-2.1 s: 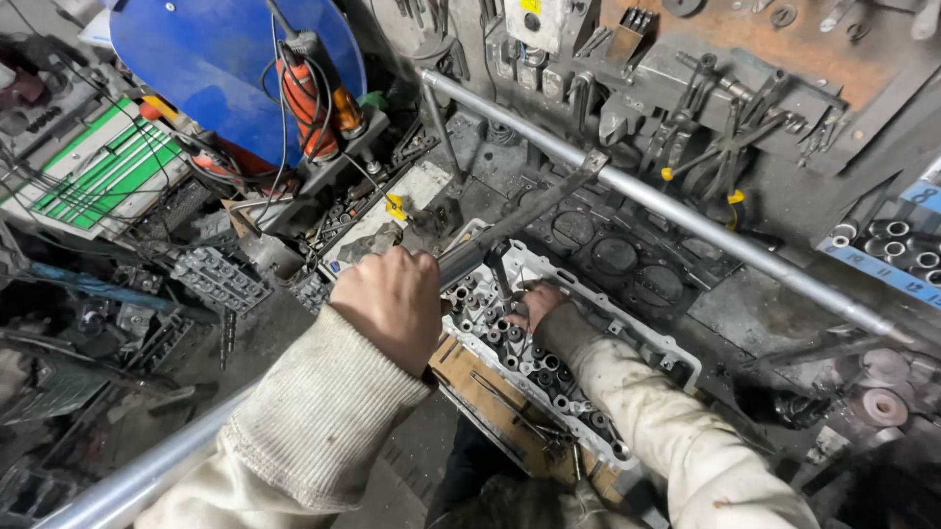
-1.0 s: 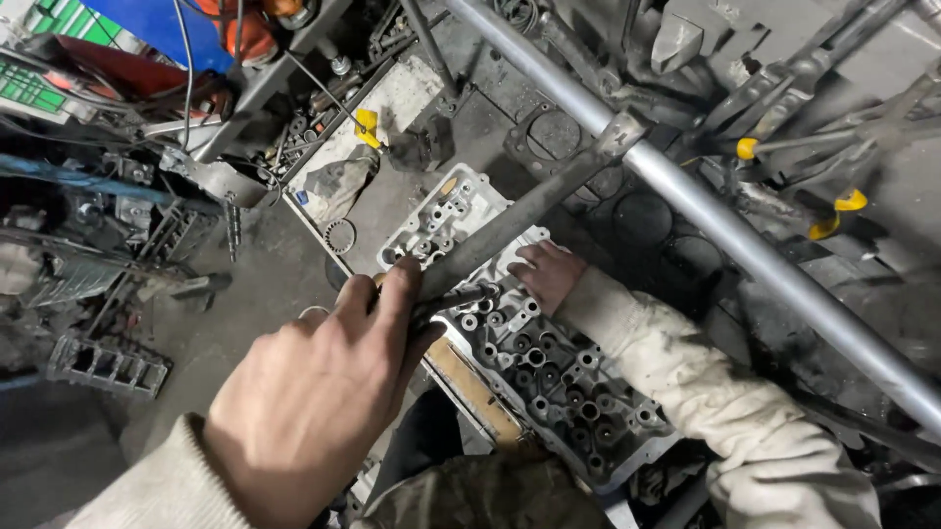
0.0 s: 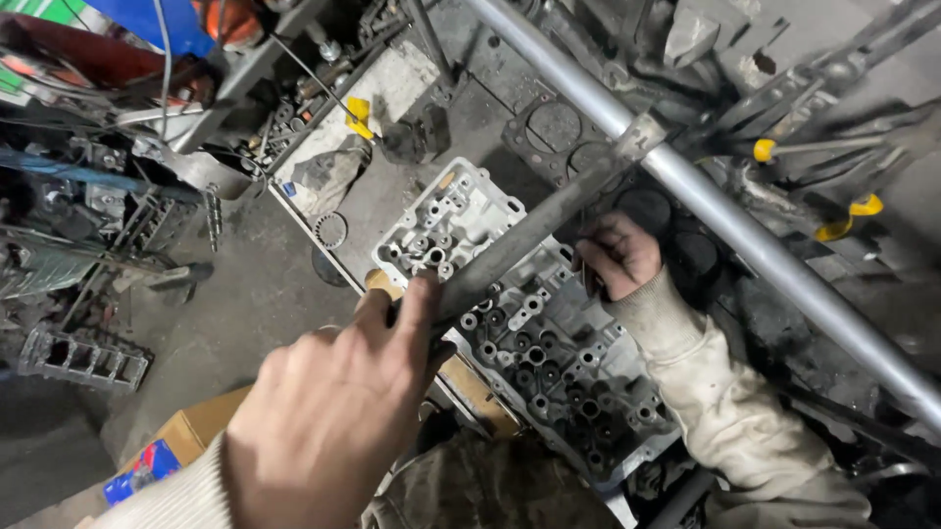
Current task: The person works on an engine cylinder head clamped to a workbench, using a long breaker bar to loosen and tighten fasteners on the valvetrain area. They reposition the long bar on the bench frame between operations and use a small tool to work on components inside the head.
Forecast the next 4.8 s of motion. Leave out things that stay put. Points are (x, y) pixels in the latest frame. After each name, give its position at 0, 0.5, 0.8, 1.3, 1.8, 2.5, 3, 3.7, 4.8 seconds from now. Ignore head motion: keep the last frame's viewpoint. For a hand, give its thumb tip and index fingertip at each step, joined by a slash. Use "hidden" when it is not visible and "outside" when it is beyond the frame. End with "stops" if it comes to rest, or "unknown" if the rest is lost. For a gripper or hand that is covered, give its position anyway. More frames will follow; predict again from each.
long steel lever bar: (503, 256) (540, 241) stops
thin bent metal rod: (584, 275) (641, 267) (576, 277) (586, 284) (573, 286) hidden hidden hidden hidden
left hand: (369, 362)/(407, 274) (444, 357)/(429, 279) (447, 345)/(433, 276) (438, 346)/(435, 273) (457, 347)/(443, 278) (453, 349)/(443, 268) (455, 348)/(443, 270) (452, 344)/(442, 263) (446, 350)/(437, 273)
right hand: (585, 253)/(588, 226) (580, 270)/(559, 271) (539, 292)/(525, 283) (541, 294)/(530, 287) (532, 293)/(525, 287) stops

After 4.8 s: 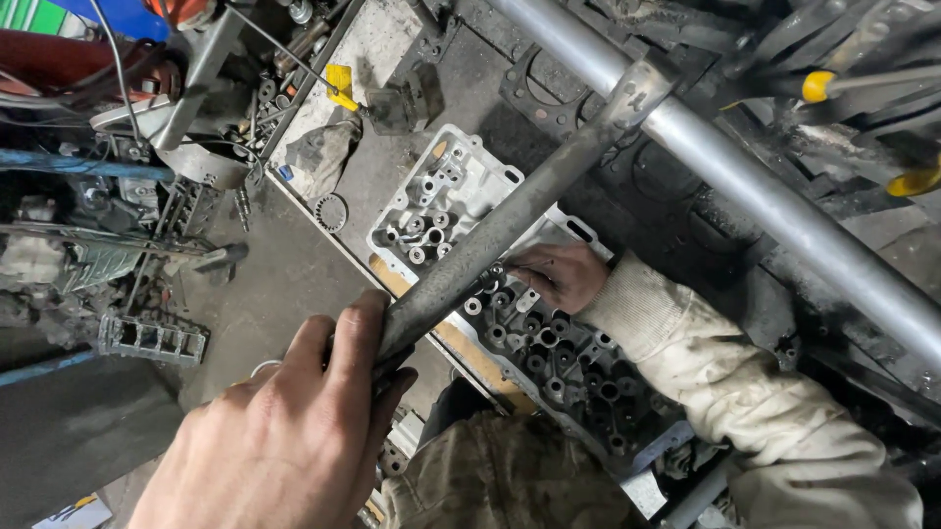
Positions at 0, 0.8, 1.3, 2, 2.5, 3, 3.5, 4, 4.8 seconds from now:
long steel lever bar: (493, 235) (496, 236) (494, 235) (496, 232) (493, 239) (516, 241) (496, 247) (501, 245) (509, 246)
left hand: (380, 382)/(364, 292) (391, 385)/(372, 296) (386, 381)/(368, 290) (390, 376)/(370, 284) (384, 387)/(375, 300) (369, 407)/(382, 306) (385, 399)/(379, 311) (378, 401)/(380, 305) (377, 401)/(381, 305)

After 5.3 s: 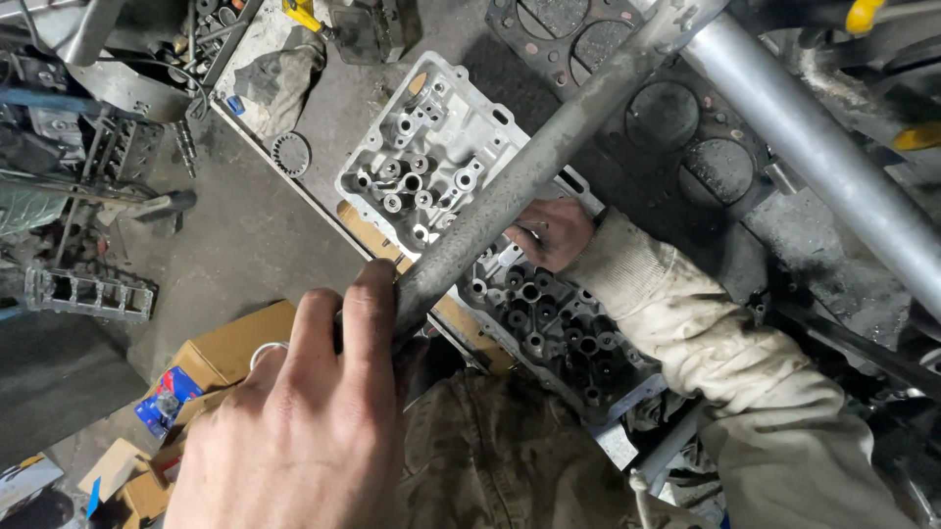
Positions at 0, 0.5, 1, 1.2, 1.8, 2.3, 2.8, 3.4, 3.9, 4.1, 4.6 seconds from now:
long steel lever bar: (509, 194) (512, 205) (505, 204) (510, 208) (509, 198) (482, 197) (496, 190) (569, 233) (633, 350) (639, 352) (636, 369)
thin bent metal rod: hidden hidden hidden hidden (555, 200) (661, 328) (598, 134) (663, 171) (775, 267) (582, 288) (556, 274)
left hand: (362, 362)/(358, 264) (368, 385)/(371, 255) (364, 370)/(362, 258) (363, 369)/(374, 248) (362, 358)/(352, 245) (345, 288)/(371, 197) (377, 328)/(388, 251) (436, 409)/(443, 310) (501, 422)/(469, 359) (507, 438)/(474, 360) (501, 444)/(474, 381)
right hand: (510, 231)/(500, 215) (507, 237)/(504, 228) (512, 233)/(508, 222) (514, 233)/(506, 215) (517, 227)/(514, 214) (600, 306)/(638, 267) (630, 106)/(652, 1) (722, 111)/(776, 2) (620, 311)/(735, 270) (493, 357)/(547, 276) (525, 296)/(546, 276)

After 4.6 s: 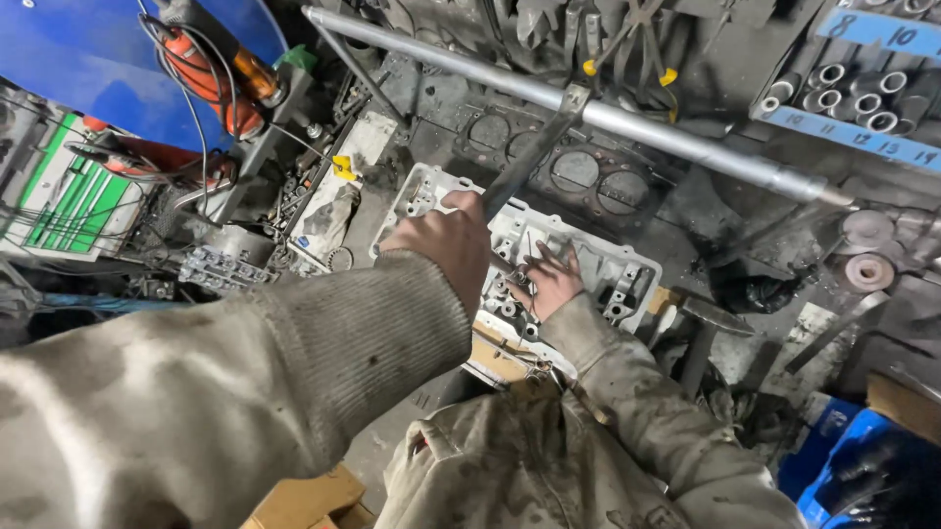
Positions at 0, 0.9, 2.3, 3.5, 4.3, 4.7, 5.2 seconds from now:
long steel lever bar: (512, 178) (514, 179) (517, 185) (521, 187) (526, 194) (534, 187) (519, 177)
thin bent metal rod: (529, 264) (550, 255) (580, 246) (581, 250) (590, 249) stops
left hand: (462, 249)/(438, 208) (462, 256)/(444, 211) (425, 279)/(439, 224) (448, 261)/(444, 212) (462, 282)/(450, 223) (477, 266)/(462, 220) (446, 237)/(450, 199)
right hand: (511, 285)/(524, 270) (515, 284)/(529, 266) (546, 261)/(537, 259) (545, 260)/(540, 256) stops

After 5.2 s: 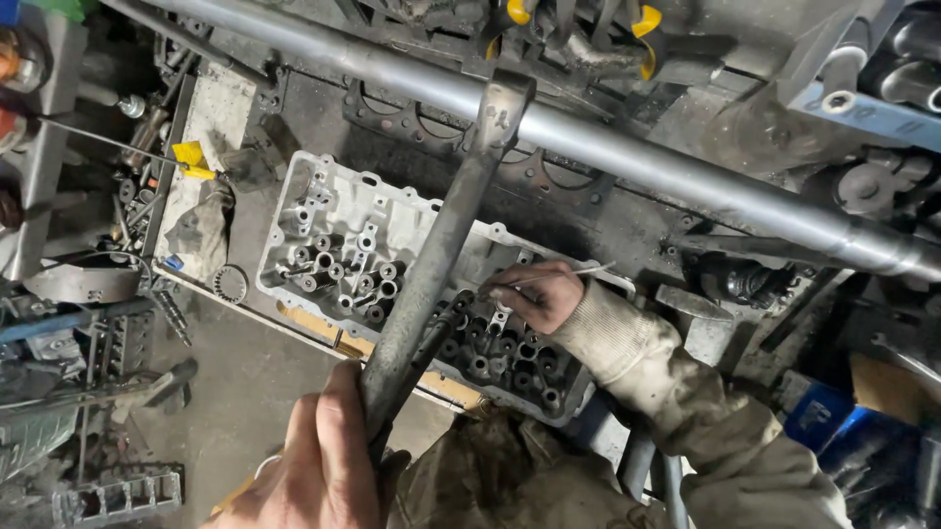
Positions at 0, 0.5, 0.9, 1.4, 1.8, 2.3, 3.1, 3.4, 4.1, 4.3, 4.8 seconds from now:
long steel lever bar: (431, 269) (436, 264) (402, 287) (382, 311) (390, 296) (384, 310) (392, 306) (395, 309) (391, 317) stops
thin bent metal rod: (551, 275) (547, 300) (493, 293) hidden hidden hidden (486, 310) (487, 312) (482, 310) (478, 306) (478, 295)
left hand: (337, 417)/(329, 349) (339, 415)/(328, 332) (286, 524)/(307, 389) outside/(290, 430) outside/(269, 420) outside/(272, 425) outside/(290, 418) outside/(300, 425) outside/(298, 414) outside/(290, 411) outside/(293, 405)
right hand: (499, 293)/(491, 288) (509, 307)/(495, 298) (468, 315)/(453, 282) (469, 316)/(460, 290) (466, 305)/(460, 296) (465, 307)/(463, 299) (468, 312)/(466, 299) (471, 312)/(465, 298) (468, 311)/(474, 299) (471, 314)/(473, 303) (474, 316)/(473, 302)

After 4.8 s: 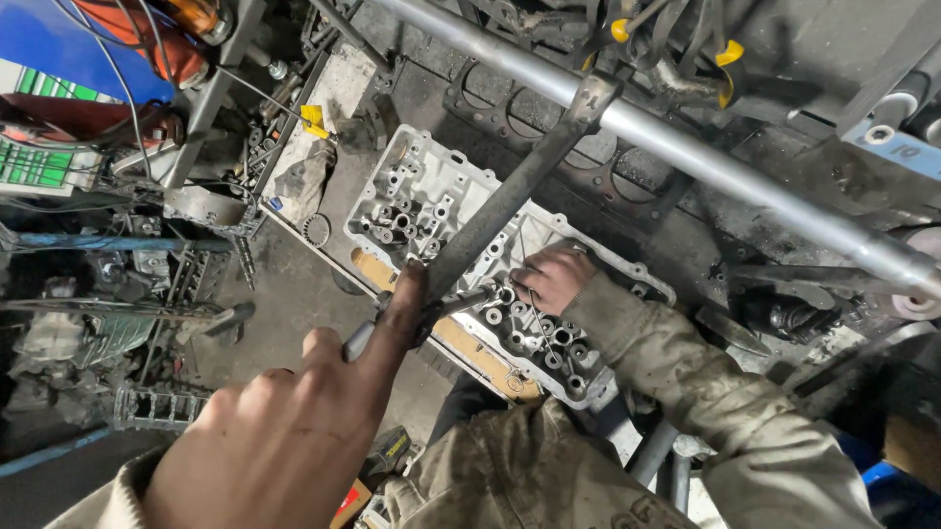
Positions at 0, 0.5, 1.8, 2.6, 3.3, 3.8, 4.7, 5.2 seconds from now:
long steel lever bar: (485, 225) (485, 223) (486, 221) (489, 221) (490, 218) (498, 217) (502, 226) (518, 232)
thin bent metal rod: (526, 270) (529, 280) (535, 282) (534, 281) (532, 273) (527, 287) (587, 275) (628, 266)
left hand: (336, 383)/(398, 275) (341, 385)/(386, 283) (340, 397)/(384, 289) (351, 390)/(389, 294) (363, 390)/(398, 303) (371, 382)/(413, 298) (366, 378)/(421, 287) (389, 380)/(428, 275)
right hand: (518, 289)/(520, 276) (526, 285)/(522, 273) (530, 281)/(524, 271) (526, 282)/(527, 272) (526, 282)/(523, 269) (512, 302)/(508, 271) (527, 287)/(517, 266) (577, 270)/(573, 274)

